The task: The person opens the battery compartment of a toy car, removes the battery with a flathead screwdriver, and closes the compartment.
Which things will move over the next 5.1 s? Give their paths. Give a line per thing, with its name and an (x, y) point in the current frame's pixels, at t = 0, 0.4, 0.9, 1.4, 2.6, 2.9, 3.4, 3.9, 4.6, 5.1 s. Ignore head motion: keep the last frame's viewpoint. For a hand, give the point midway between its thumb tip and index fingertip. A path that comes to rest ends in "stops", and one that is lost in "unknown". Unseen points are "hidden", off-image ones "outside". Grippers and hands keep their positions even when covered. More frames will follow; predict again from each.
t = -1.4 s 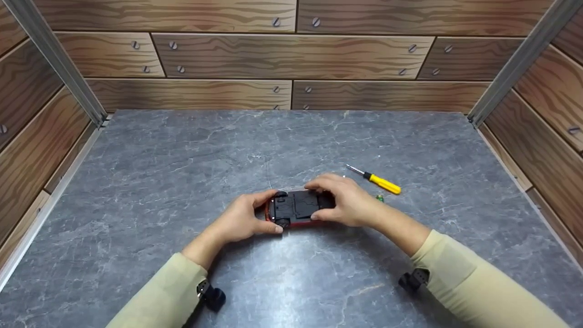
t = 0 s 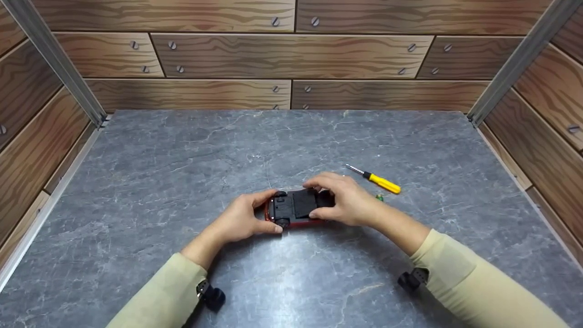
right hand: (314, 204) (314, 205) (315, 206) (319, 206) (323, 205) (338, 204) (349, 212) stops

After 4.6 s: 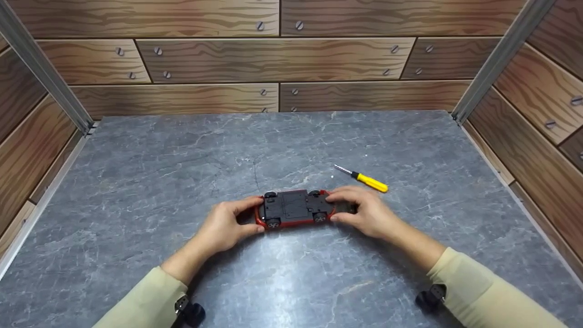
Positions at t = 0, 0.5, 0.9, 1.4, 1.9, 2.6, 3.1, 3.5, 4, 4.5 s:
red toy car: (295, 209) (295, 209) (295, 208) (299, 193) (301, 182) (297, 171) (294, 174) (293, 182) (290, 187) (290, 189)
black battery compartment cover: (294, 205) (294, 205) (294, 204) (298, 188) hidden hidden hidden hidden hidden hidden
left hand: (273, 217) (272, 217) (272, 216) (273, 202) (272, 187) (268, 172) (267, 174) (270, 181) (268, 186) (268, 187)
right hand: (336, 213) (336, 212) (336, 210) (346, 194) (348, 182) (346, 172) (341, 175) (336, 181) (332, 186) (330, 188)

